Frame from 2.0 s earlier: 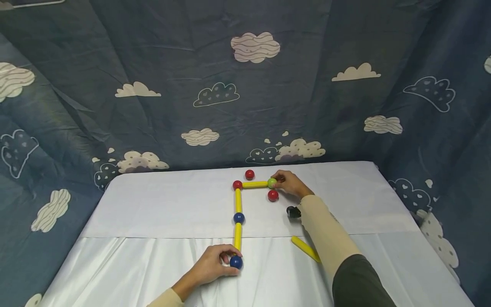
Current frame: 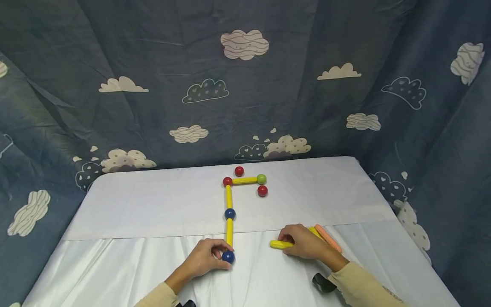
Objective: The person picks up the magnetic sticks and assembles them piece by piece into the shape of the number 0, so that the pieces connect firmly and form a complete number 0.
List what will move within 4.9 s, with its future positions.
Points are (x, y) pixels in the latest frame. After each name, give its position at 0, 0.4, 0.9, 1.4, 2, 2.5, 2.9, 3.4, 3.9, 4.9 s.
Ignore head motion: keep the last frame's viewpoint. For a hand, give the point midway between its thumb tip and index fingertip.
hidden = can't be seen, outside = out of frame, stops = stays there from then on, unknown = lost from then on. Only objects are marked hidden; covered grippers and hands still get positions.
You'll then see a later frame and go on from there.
yellow magnetic stick: (286, 246) (264, 255) (251, 257) stops
red magnetic ball: (262, 191) (262, 191) (262, 191) (262, 191) (262, 191) (262, 192) (261, 192) (264, 204) (272, 229) (275, 255)
right hand: (287, 245) (265, 256) (253, 258) (253, 256) (261, 222) (266, 194) (265, 191) (268, 203) (276, 228) (281, 254)

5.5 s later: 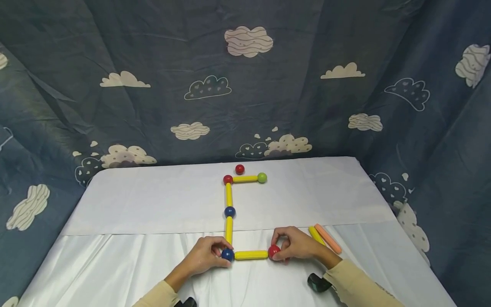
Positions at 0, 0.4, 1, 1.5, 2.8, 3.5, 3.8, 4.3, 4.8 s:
yellow magnetic stick: hidden hidden hidden (321, 243) (305, 234) (274, 226) (272, 228) stops
right hand: (279, 252) (278, 250) (295, 237) (319, 235) (305, 224) (276, 215) (274, 219) (274, 220) (274, 215)

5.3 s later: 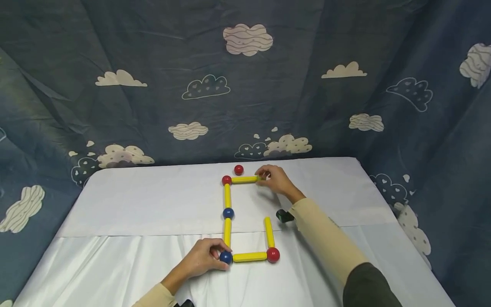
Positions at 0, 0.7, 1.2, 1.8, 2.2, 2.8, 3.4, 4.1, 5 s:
red magnetic ball: (239, 170) (239, 170) (239, 170) (240, 170) (240, 170) (249, 166) (270, 200) (269, 210) (269, 212)
left hand: (238, 258) (238, 257) (252, 250) (284, 251) (285, 253) (286, 255) stops
right hand: (263, 179) (243, 169) (244, 170) (245, 170) (245, 170) (254, 167) (273, 200) (272, 209) (322, 223)

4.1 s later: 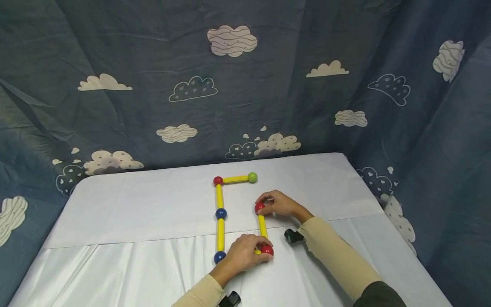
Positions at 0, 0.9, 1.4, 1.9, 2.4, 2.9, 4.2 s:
orange magnetic stick: hidden (322, 238) (319, 233) (296, 214) (270, 193) (257, 191) (255, 193)
left hand: (279, 251) (280, 253) (280, 253) (279, 252) (279, 252) (278, 252) (264, 231)
right hand: (263, 207) (312, 217) (318, 228) (298, 207) (274, 186) (262, 184) (260, 189)

